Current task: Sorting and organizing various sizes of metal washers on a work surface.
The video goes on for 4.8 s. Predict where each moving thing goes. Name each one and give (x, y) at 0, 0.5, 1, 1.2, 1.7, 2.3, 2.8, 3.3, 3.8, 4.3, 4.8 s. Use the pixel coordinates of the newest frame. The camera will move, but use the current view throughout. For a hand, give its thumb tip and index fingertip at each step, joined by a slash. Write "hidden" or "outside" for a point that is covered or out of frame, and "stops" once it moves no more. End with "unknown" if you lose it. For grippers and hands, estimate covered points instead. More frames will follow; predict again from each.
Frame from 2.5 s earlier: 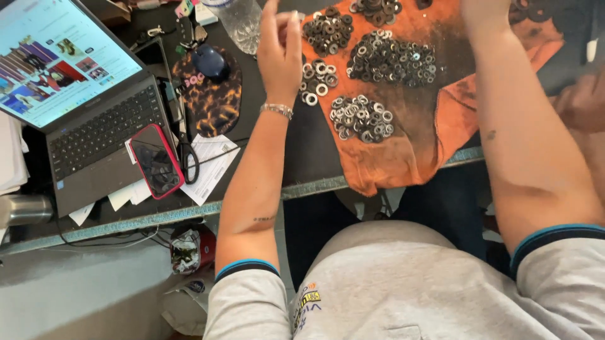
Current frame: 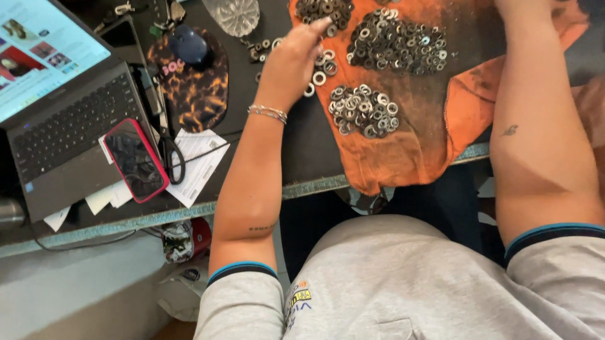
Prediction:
left hand: (315, 49)/(327, 22) (257, 60)/(266, 24) (313, 60)/(327, 34) (311, 61)/(333, 39) (314, 66)/(333, 45) (351, 54)/(357, 27) (365, 51)/(370, 37) (371, 51)/(382, 16) (356, 29)/(369, 2) (281, 7)/outside (364, 24)/(363, 5)

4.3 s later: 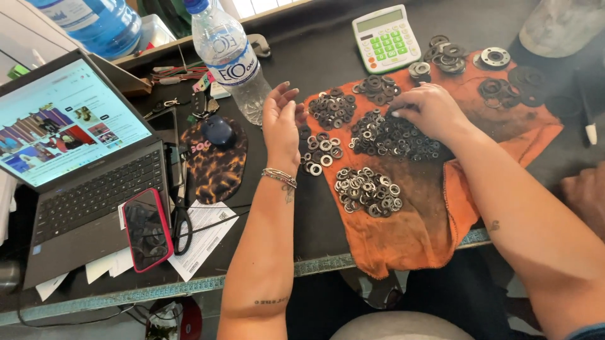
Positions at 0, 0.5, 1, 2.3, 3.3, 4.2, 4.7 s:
small bunch of metal washers: hidden (393, 108) (374, 127) (377, 132) (364, 132) (365, 135) (348, 122)
left hand: (293, 106)/(289, 86) (361, 119)/(360, 106) (365, 116)/(379, 120) (377, 141)/(376, 118) (358, 120)/(365, 114) (355, 120)/(362, 113) (337, 108)/(345, 104)
right hand: (396, 114)/(394, 106) (394, 111)/(394, 100) (382, 129)/(379, 120) (395, 125)/(391, 116) (401, 118)/(399, 113) (415, 109)/(415, 103) (426, 101)/(428, 87)

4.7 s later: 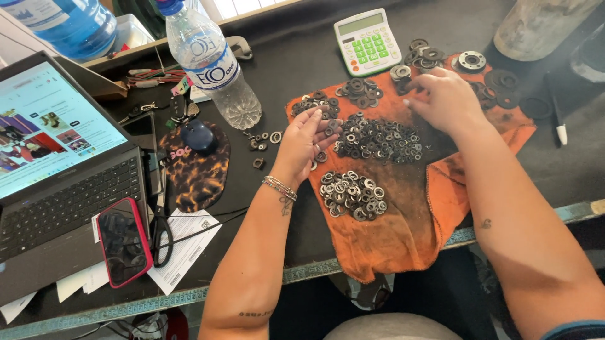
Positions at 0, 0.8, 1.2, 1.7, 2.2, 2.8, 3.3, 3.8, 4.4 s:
left hand: (321, 113)/(328, 108) (339, 117)/(347, 116) (337, 116)/(340, 113) (356, 123)/(355, 109) (348, 131)/(342, 110) (331, 132)/(332, 108) (341, 147)/(344, 117) (344, 157)/(350, 118) (342, 155)/(354, 120)
right hand: (408, 105)/(409, 91) (378, 124)/(378, 116) (407, 121)/(403, 113) (389, 128)/(386, 120) (386, 128)/(385, 121) (383, 130)/(381, 122) (382, 130)/(379, 123) (383, 130)/(380, 123) (378, 128)/(374, 124)

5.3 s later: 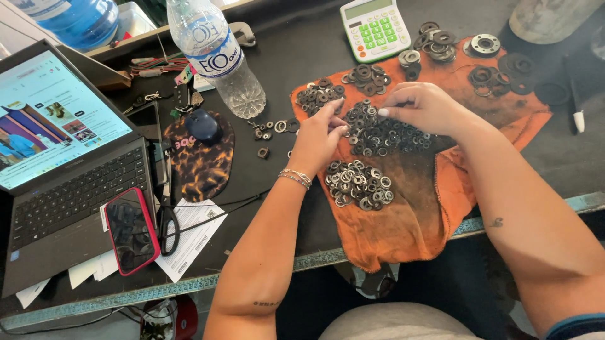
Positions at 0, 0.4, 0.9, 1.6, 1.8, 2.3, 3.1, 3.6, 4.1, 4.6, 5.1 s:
left hand: (344, 128)/(344, 100) (359, 129)/(354, 107) (355, 123)/(356, 107) (348, 145)/(352, 112) (348, 146)/(355, 112) (345, 131)/(347, 104) (300, 125)/(298, 104) (286, 122)/(285, 100) (273, 120)/(270, 98) (324, 128)/(320, 104) (352, 138)/(360, 127)
right hand: (383, 111)/(383, 110) (366, 121)/(365, 115) (365, 132)/(364, 119) (378, 112)/(381, 104) stops

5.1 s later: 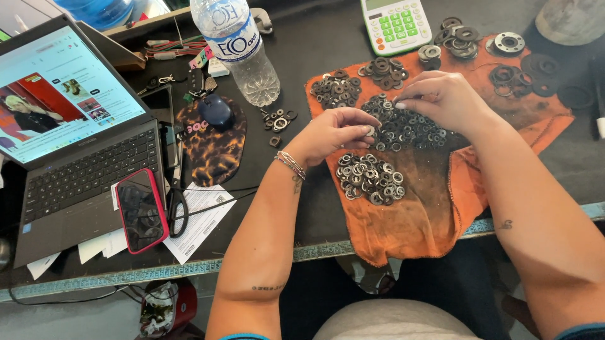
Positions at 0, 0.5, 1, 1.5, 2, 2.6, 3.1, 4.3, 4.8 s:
gray flat washer: (372, 131) (366, 153) hidden hidden hidden hidden hidden hidden hidden
left hand: (367, 131)/(376, 120) (360, 169)/(374, 145) (319, 114)/(318, 98) (317, 101)/(313, 74) (317, 108)/(311, 79) (319, 103)/(312, 72) (351, 148)/(364, 125) (388, 139)/(393, 108) (367, 117)/(370, 103)
right hand: (399, 104)/(400, 97) (400, 106)/(400, 97) (401, 107)/(399, 99) (401, 107)/(400, 99) (401, 107)/(399, 99) (402, 106)/(400, 98) (401, 108)/(399, 104) (388, 124)/(382, 90) (382, 116)/(380, 95)

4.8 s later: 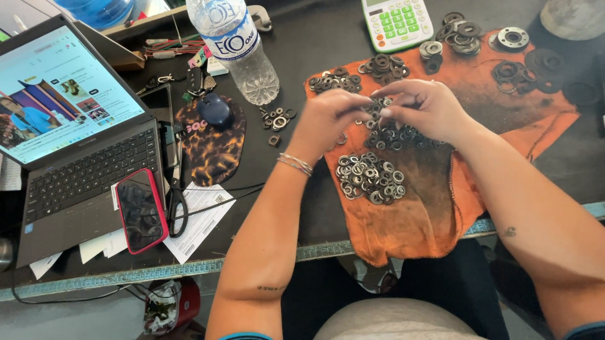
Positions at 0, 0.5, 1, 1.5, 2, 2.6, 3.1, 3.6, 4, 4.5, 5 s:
small dark metal washer: hidden hidden hidden hidden hidden hidden hidden (377, 127) (375, 128) (316, 91) (307, 88)
left hand: (366, 116)/(369, 102) (314, 103)/(315, 89) (315, 101)/(317, 81) (356, 124)/(374, 91) (354, 121)/(367, 85) (354, 150)/(365, 129) (368, 149)/(370, 134) (368, 136)/(369, 131) (368, 128)/(371, 124) (325, 98)/(322, 88) (309, 98)/(305, 75)
right hand: (381, 115)/(379, 94) (395, 97)/(395, 86) (399, 95)/(399, 84) (393, 111)/(391, 92) (393, 112)/(392, 93) (401, 108)/(401, 91) (402, 150)/(398, 138) (390, 129)/(393, 118) (381, 134)/(382, 121) (383, 126)/(385, 118) (388, 120)/(391, 111)

